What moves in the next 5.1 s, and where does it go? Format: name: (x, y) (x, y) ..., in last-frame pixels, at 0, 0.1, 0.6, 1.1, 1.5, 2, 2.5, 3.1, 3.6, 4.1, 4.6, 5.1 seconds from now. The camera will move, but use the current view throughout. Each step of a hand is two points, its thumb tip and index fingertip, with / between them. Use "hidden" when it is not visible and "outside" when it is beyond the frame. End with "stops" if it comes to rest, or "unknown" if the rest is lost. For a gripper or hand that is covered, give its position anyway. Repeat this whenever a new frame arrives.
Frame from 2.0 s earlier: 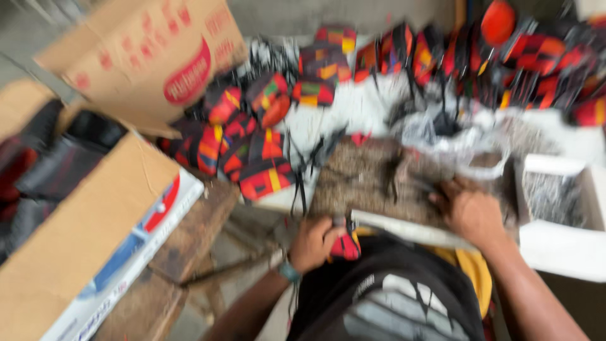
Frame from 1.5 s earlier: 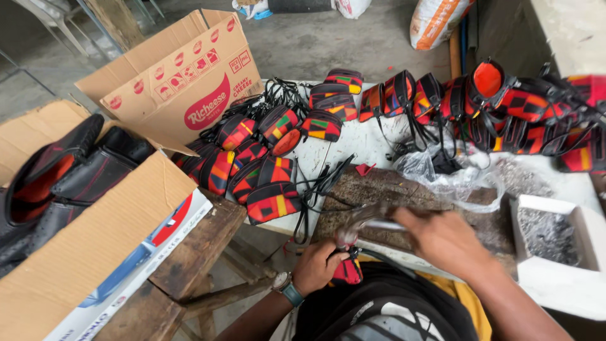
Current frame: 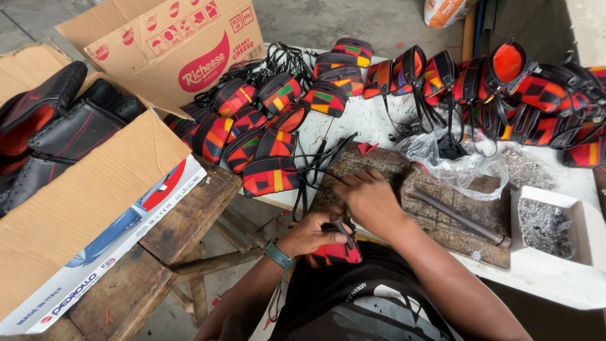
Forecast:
claw hammer with metal handle: (440, 207) (440, 207) (440, 207) (440, 207) (440, 207) (440, 207) (444, 213) (466, 141) (442, 207) (436, 218) stops
short steel punch: (341, 228) (339, 229) (331, 218) (317, 226) (237, 198) (336, 223) (339, 229) (338, 226) (335, 224) (318, 209) (352, 190) (383, 173)
red and black patterned pouch with strap: (335, 252) (335, 253) (333, 251) (330, 252) (328, 249) (333, 255) (337, 253) (337, 248) (337, 251) (326, 255) (377, 251) (370, 219)
left hand: (345, 238)/(347, 233) (346, 242)/(347, 235) (335, 228)/(337, 222) (319, 235)/(322, 228) (251, 206)/(248, 200) (341, 233)/(341, 224) (340, 240)/(340, 229) (340, 235)/(339, 224) (338, 232)/(337, 223) (321, 211)/(319, 211) (380, 178)/(369, 172) (373, 155)/(368, 156)
right hand: (350, 204)/(344, 192) (342, 206)/(332, 184) (357, 275)/(356, 250) (349, 267)/(349, 254) (346, 270)/(337, 255) (344, 274)/(331, 260) (431, 214)/(440, 201) (461, 184)/(471, 195) (434, 214)/(427, 191) (336, 283)/(326, 259) (407, 269)/(407, 250) (358, 242)/(381, 208)

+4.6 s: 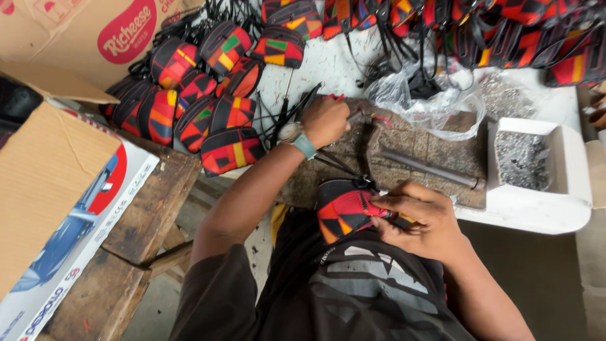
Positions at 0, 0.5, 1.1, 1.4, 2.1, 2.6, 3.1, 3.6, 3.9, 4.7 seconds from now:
short steel punch: (319, 148) (351, 123) stops
red and black patterned pouch with strap: (348, 210) (339, 178) (340, 189) (368, 144) (409, 9) outside outside hidden hidden hidden
black wrist strap with metal ring: (303, 105) (303, 105) (303, 105) (303, 105) (303, 105) (303, 105) (303, 105) (303, 105) (315, 91) (342, 135)
left hand: (351, 128)/(339, 123) (340, 103)/(335, 104) (276, 75)/(283, 70) (329, 142)/(328, 105) (318, 67)/(296, 37) (288, 95)/(283, 85) (296, 49)/(287, 36) (309, 79)/(304, 81) (329, 93)/(320, 86) (352, 103)/(352, 100)
right hand: (380, 223)/(379, 206) (330, 203)/(349, 164) (361, 181)/(359, 160) (418, 162)/(417, 164) (419, 45)/(439, 55) outside outside (523, 89)/(529, 83) (496, 97)/(497, 93) (445, 74)/(452, 68)

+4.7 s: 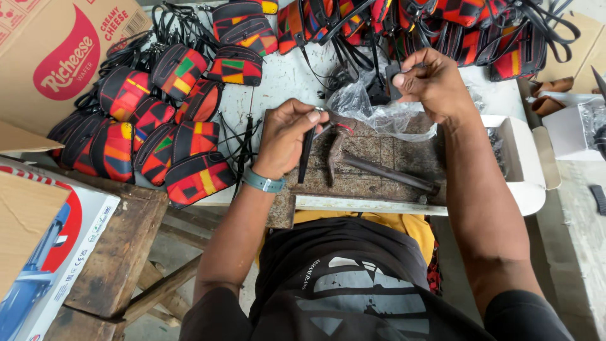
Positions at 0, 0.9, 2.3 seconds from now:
black wrist strap with metal ring: (307, 150) (343, 174) (364, 178)
small black leather tab: (394, 81) (374, 140) (375, 148)
left hand: (313, 116)/(312, 113) (347, 138)/(348, 132) (366, 156)/(371, 142)
right hand: (397, 78)/(403, 71) (368, 149)/(375, 136) (382, 157)/(387, 148)

